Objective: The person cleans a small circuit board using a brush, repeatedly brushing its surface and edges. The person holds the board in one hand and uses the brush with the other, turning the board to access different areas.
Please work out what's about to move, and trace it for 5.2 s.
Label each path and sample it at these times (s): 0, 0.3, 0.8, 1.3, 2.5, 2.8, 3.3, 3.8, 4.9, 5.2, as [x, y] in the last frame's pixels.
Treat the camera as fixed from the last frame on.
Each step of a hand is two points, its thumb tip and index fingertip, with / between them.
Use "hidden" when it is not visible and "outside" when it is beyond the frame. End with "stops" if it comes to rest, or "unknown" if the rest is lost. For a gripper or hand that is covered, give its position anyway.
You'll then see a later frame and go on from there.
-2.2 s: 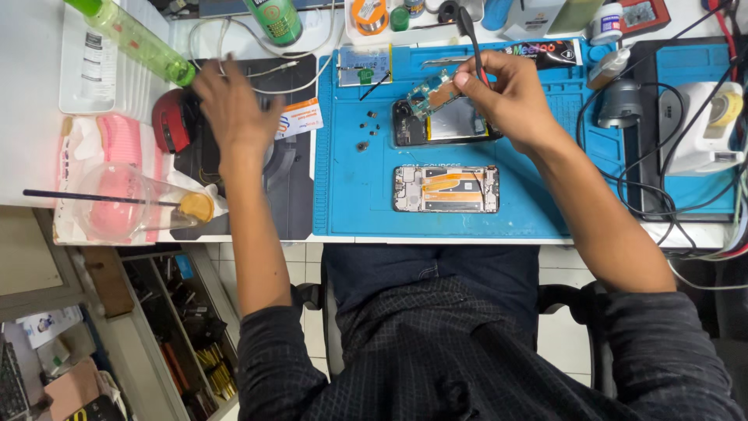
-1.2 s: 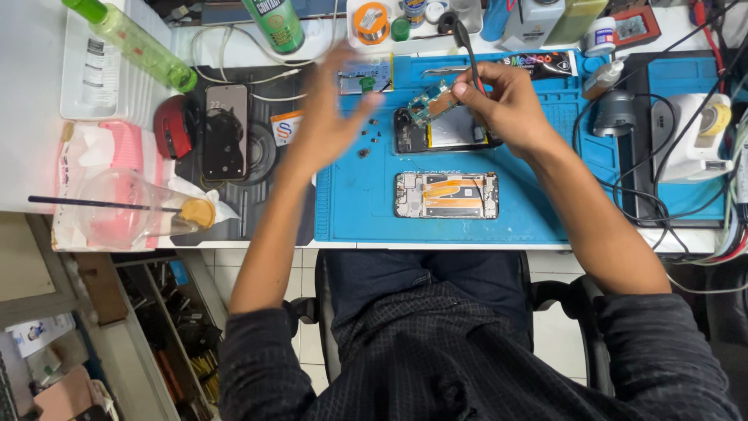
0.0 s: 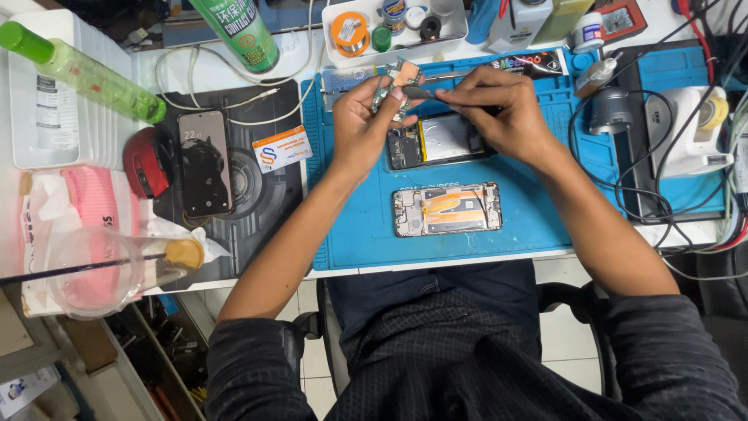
small green circuit board: [396, 89] [397, 90] [397, 91] [397, 90] [401, 93] [402, 93] [423, 143] [417, 156] [429, 162] [429, 163]
black and red brush: [442, 97] [441, 99] [448, 84] [447, 90] [457, 84] [458, 90] [479, 162] [462, 191] [475, 173] [471, 178]
left hand: [401, 89]/[409, 75] [402, 91]/[408, 80] [402, 94]/[410, 83] [402, 95]/[411, 80] [407, 96]/[418, 87] [408, 97]/[419, 88] [432, 152]/[435, 139] [424, 159]/[426, 146] [437, 167]/[436, 154] [437, 167]/[435, 153]
right hand: [457, 106]/[442, 93] [453, 109]/[439, 94] [461, 95]/[447, 81] [458, 98]/[444, 85] [470, 94]/[456, 79] [473, 99]/[456, 83] [486, 169]/[482, 150] [462, 202]/[462, 176] [475, 184]/[474, 159] [473, 189]/[469, 164]

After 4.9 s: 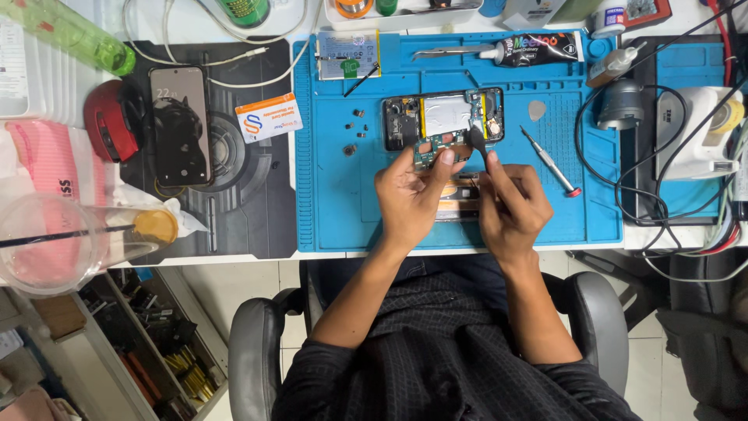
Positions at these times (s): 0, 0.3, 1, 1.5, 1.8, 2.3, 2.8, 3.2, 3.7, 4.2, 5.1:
small green circuit board: [439, 149] [440, 150] [439, 152] [438, 153] [437, 154] [438, 154] [449, 158] [451, 159] [448, 159] [446, 158] [454, 155]
left hand: [448, 157]/[448, 139] [448, 157]/[447, 139] [448, 158]/[447, 139] [448, 160]/[445, 137] [449, 159]/[444, 135] [451, 161]/[447, 134] [459, 164]/[455, 138] [459, 165]/[453, 139] [455, 164]/[449, 139] [453, 161]/[450, 137] [463, 166]/[456, 129]
right hand: [485, 175]/[491, 152] [482, 181]/[484, 157] [487, 179]/[492, 154] [483, 183]/[486, 158] [477, 186]/[479, 163] [478, 185]/[482, 164] [479, 187]/[483, 163] [491, 178]/[498, 154] [489, 180]/[497, 155] [490, 179]/[497, 155] [485, 183]/[490, 159]

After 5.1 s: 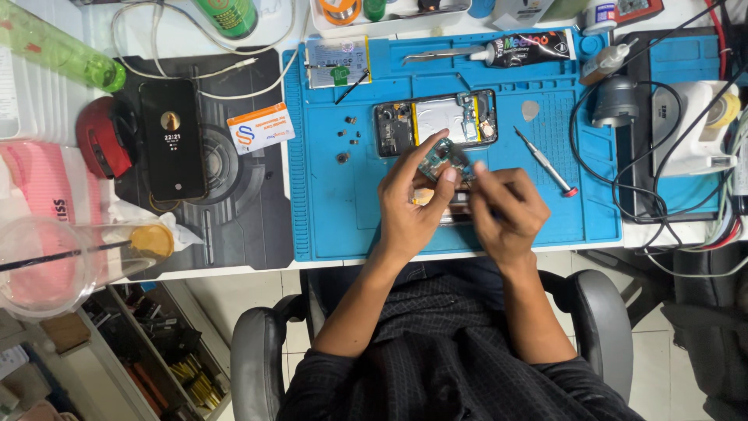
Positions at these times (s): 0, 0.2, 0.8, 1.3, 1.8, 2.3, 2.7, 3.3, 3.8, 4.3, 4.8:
small green circuit board: [444, 160] [444, 158] [443, 152] [434, 151] [425, 159] [422, 158] [430, 162] stops
left hand: [453, 170]/[445, 134] [454, 169]/[442, 129] [442, 165]/[439, 159] [431, 159]/[429, 133] [428, 160]/[426, 143] [425, 160]/[424, 146] [431, 164]/[431, 147] [433, 162]/[434, 144] stops

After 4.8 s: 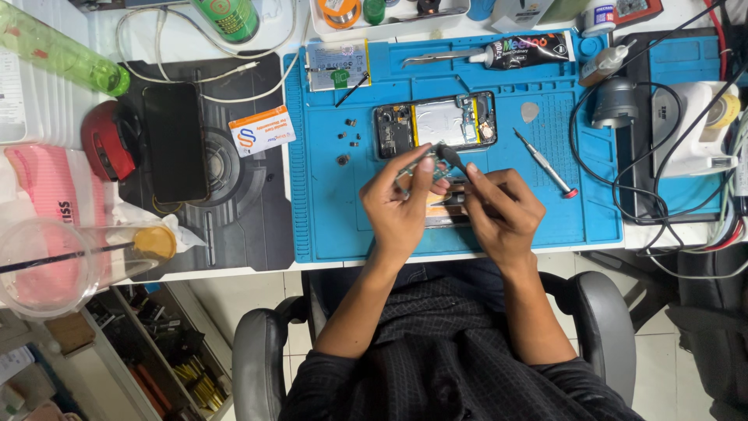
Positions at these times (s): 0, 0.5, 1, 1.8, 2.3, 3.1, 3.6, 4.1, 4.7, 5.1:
small green circuit board: [427, 165] [432, 166] [432, 163] [432, 164] [443, 165] [458, 171] [424, 154] [433, 155] [435, 162] [435, 161]
left hand: [432, 165]/[430, 145] [428, 163]/[436, 143] [423, 161]/[432, 142] [423, 162]/[431, 144] [433, 164]/[440, 147] [444, 168]/[449, 153] [422, 158]/[427, 139] [426, 158]/[432, 140] stops

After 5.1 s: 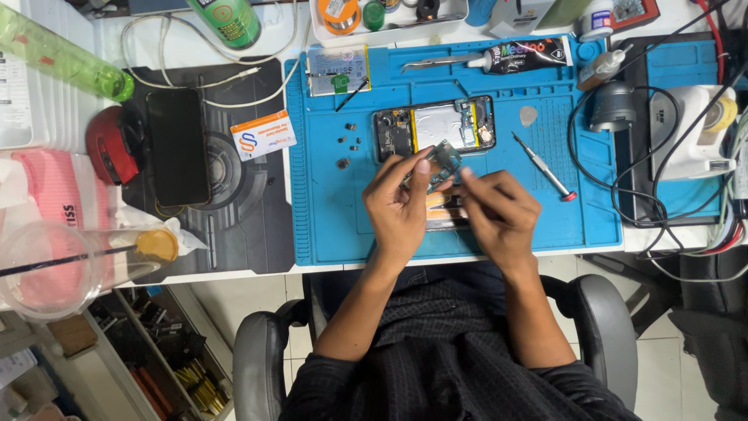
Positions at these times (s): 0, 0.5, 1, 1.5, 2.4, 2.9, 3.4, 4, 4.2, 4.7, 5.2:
small green circuit board: [436, 165] [436, 165] [437, 165] [437, 166] [396, 147] [418, 158] [425, 149] [426, 148] [428, 147] [435, 153] [434, 151]
black and red brush: [465, 179] [470, 174] [479, 169] [486, 161] [489, 67] outside outside [590, 3] [596, 0] [610, 5] [588, 6]
left hand: [428, 163]/[434, 147] [428, 163]/[435, 147] [428, 163]/[433, 148] [427, 165]/[435, 150] [385, 154]/[391, 142] [434, 170]/[426, 149] [437, 168]/[411, 128] [437, 174]/[404, 118] [438, 173]/[405, 120] [441, 175]/[403, 125] [444, 176]/[416, 125]
right hand: [464, 190]/[464, 167] [470, 185]/[473, 162] [476, 181]/[481, 157] [481, 179]/[490, 153] [503, 99]/[498, 65] [571, 1]/outside outside [591, 8]/outside [600, 12]/outside [606, 19]/outside [595, 15]/outside

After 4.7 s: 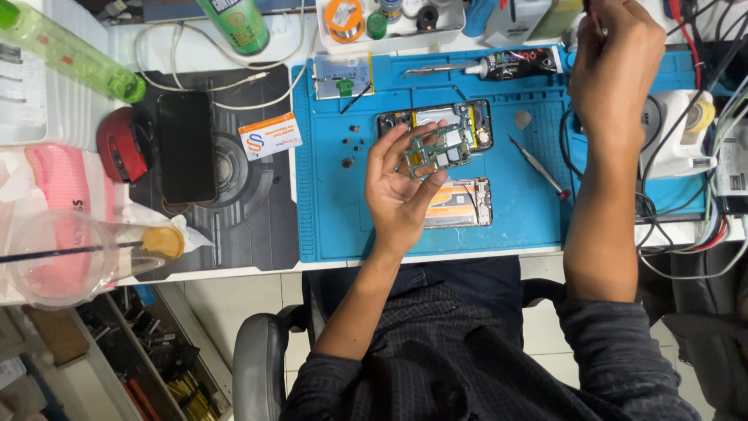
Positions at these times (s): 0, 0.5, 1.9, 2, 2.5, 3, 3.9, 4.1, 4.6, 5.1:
black and red brush: [593, 16] [573, 17] [462, 183] [461, 180] [476, 169] [477, 170] [477, 173] [463, 180] [474, 175] [473, 176]
left hand: [443, 171]/[406, 124] [445, 172]/[419, 124] [431, 162]/[409, 130] [432, 162]/[409, 132] [433, 165]/[414, 137] [433, 164]/[414, 136] [436, 166]/[416, 138] [441, 170]/[423, 143] [447, 173]/[434, 144] [448, 174]/[435, 144]
right hand: [590, 29]/[584, 9] [580, 24]/[577, 10] [467, 197]/[470, 175] [467, 198]/[467, 174] [479, 191]/[481, 168] [478, 190]/[482, 168] [477, 191]/[484, 170] stops

